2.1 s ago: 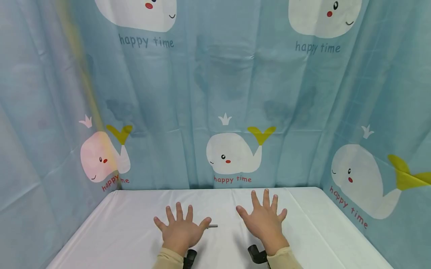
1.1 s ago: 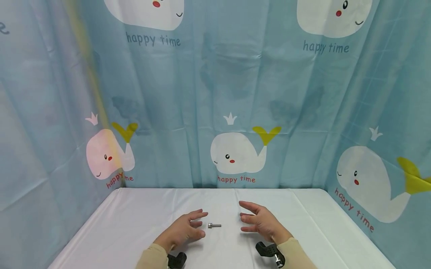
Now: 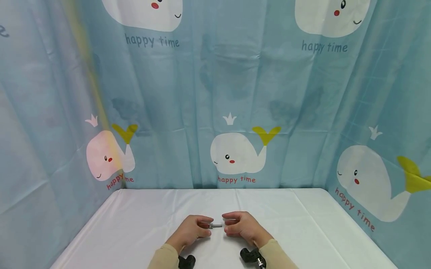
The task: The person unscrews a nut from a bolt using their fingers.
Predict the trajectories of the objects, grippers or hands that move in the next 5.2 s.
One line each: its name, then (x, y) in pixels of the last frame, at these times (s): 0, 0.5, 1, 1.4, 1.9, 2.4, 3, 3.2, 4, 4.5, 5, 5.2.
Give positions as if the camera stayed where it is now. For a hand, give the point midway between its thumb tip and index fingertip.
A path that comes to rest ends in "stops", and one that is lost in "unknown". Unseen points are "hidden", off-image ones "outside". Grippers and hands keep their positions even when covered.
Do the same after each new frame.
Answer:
silver metal bolt: (215, 226) (215, 226) (215, 228) (216, 229) (218, 216) (222, 208) (223, 207) (224, 208) (222, 213) stops
small silver nut: (212, 226) (212, 226) (213, 228) (214, 229) (216, 216) (219, 209) (223, 207) hidden hidden hidden (223, 212) (223, 212)
left hand: (208, 230) (208, 229) (208, 230) (208, 231) (211, 217) (215, 211) (219, 209) (220, 210) (219, 215) stops
right hand: (219, 226) (215, 228) (215, 232) (215, 231) (219, 214) (223, 206) (220, 207) (219, 210) stops

